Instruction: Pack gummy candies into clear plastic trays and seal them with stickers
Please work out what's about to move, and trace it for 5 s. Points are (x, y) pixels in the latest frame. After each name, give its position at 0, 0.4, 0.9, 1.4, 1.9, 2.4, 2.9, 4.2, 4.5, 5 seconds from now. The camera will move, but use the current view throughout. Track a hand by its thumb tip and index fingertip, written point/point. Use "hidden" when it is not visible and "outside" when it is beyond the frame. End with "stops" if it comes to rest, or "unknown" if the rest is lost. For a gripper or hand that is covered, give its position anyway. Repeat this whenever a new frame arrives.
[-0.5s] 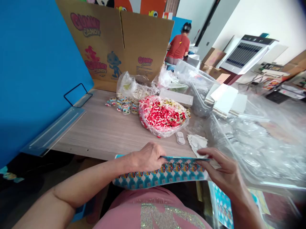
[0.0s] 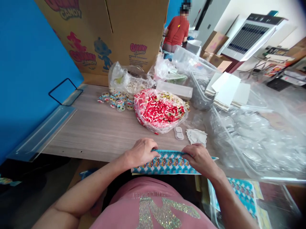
blue patterned sticker sheet: (171, 163) (170, 163) (170, 164) (167, 159) (164, 157) (165, 159) (163, 159) (159, 153) (158, 152) (155, 151)
left hand: (159, 155)/(157, 154) (157, 152)/(156, 152) (157, 154)/(154, 155) (151, 146)/(148, 143) (137, 145)/(135, 147) (137, 144)/(137, 148) (135, 143)/(135, 144) (128, 137)/(128, 140) (127, 137)/(127, 139) (124, 136)/(125, 138)
right hand: (183, 153)/(182, 158) (168, 150)/(168, 154) (164, 151)/(166, 156) (159, 147)/(162, 150) (157, 149)/(156, 146) (140, 143)/(139, 146) (139, 143)/(140, 145) (145, 141)/(143, 140) (147, 141)/(147, 141) (149, 143)/(144, 139)

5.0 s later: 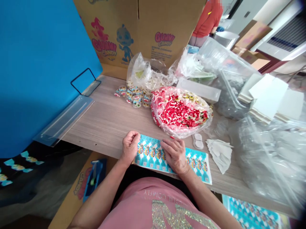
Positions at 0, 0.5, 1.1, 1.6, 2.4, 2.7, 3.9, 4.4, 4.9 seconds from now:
right hand: (165, 147)/(160, 142) (162, 145)/(159, 138) (165, 146)/(162, 139) (169, 149)/(165, 146) (171, 147)/(171, 146) (174, 152)/(169, 146) (182, 153)/(182, 149) (188, 155)/(189, 146) (189, 156)/(188, 152)

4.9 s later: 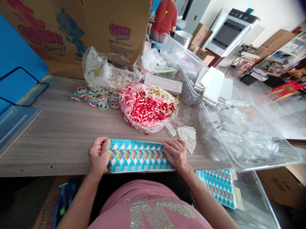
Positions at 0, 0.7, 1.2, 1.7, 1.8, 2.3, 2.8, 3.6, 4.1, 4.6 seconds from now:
blue patterned sticker sheet: (144, 157) (147, 157) (149, 157) (147, 156) (147, 156) (150, 156) (158, 158) (160, 157) (158, 155) (157, 156)
left hand: (109, 141)/(109, 141) (110, 140)/(109, 141) (110, 140)/(109, 140) (110, 140)/(109, 140) (111, 140)/(110, 140) (113, 140)/(112, 141) (120, 141)/(123, 142) (122, 142)/(124, 140) stops
right hand: (163, 148)/(162, 144) (172, 147)/(168, 143) (175, 147)/(173, 144) (176, 146)/(177, 143) (177, 146)/(177, 144) (185, 149)/(184, 141) (158, 167)/(152, 166) (137, 164)/(129, 162) (150, 159)/(143, 156) (185, 158)/(180, 153)

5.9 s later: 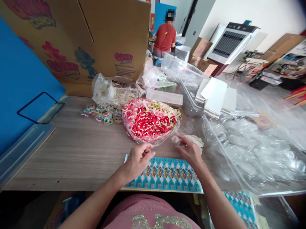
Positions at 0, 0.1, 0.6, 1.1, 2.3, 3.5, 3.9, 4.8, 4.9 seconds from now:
small clear plastic tray: (176, 139) (176, 139) (168, 143) (164, 146) (155, 153) (139, 152) (137, 150) (143, 155) (148, 155)
red and white teeth gummy: hidden hidden hidden hidden hidden hidden (141, 144) (149, 147) (150, 148)
left hand: (154, 151)/(155, 148) (169, 150)/(166, 137) (172, 144)/(169, 133) (168, 148)/(169, 140) (158, 146)/(153, 146) (137, 144)/(139, 139) (136, 140)/(140, 137) (142, 147)/(144, 142) (145, 146)/(148, 143)
right hand: (176, 145)/(176, 137) (176, 147)/(179, 136) (180, 145)/(181, 136) (167, 155)/(164, 138) (166, 154)/(164, 145) (153, 127)/(151, 129) (145, 143)/(142, 144) (146, 145)/(141, 148) (150, 145)/(145, 147)

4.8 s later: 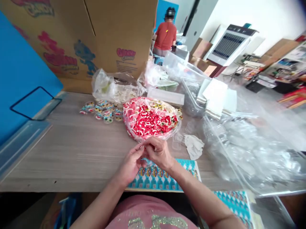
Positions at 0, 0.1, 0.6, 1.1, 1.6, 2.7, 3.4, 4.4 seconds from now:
small clear plastic tray: (146, 156) (150, 156) (157, 156) (151, 160) (152, 155) (147, 156) (148, 163) (149, 166)
red and white teeth gummy: (151, 147) (152, 148) (156, 150) (151, 152) (151, 147) (147, 149) (149, 155) (147, 160)
green eyeballs gummy: hidden hidden hidden hidden (154, 158) (147, 158) (146, 169) (149, 170)
left hand: (145, 148)/(147, 143) (148, 147)/(151, 143) (153, 144)/(158, 144) (150, 148)/(153, 146) (146, 143)/(150, 138) (143, 147)/(149, 142) (145, 147)/(149, 148) (144, 151)/(152, 148)
right hand: (149, 145)/(143, 148) (153, 146)/(147, 147) (172, 127)/(168, 128) (171, 127)/(167, 126) (157, 154)/(150, 152) (149, 156)/(147, 154) (147, 168)/(143, 168) (155, 164)/(152, 153)

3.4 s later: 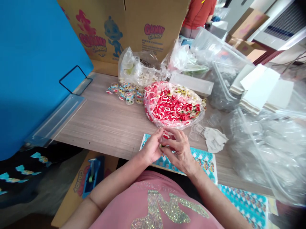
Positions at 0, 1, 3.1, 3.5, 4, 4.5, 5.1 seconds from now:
red and white teeth gummy: (166, 136) (164, 140) (164, 138) (167, 139) (167, 140) (161, 138) (160, 134)
clear plastic tray lid: hidden hidden hidden hidden (209, 124) (217, 122) (161, 132)
left hand: (163, 129)/(167, 129) (161, 132)/(169, 131) (168, 136)/(166, 133) (169, 136)/(168, 133) (169, 137)/(169, 135) (157, 130)/(163, 130) (158, 129)/(162, 127)
right hand: (163, 146)/(160, 146) (173, 144)/(170, 135) (206, 112)/(207, 110) (211, 122)/(208, 119) (213, 128)/(207, 121) (217, 126)/(216, 114) (165, 140)/(163, 127)

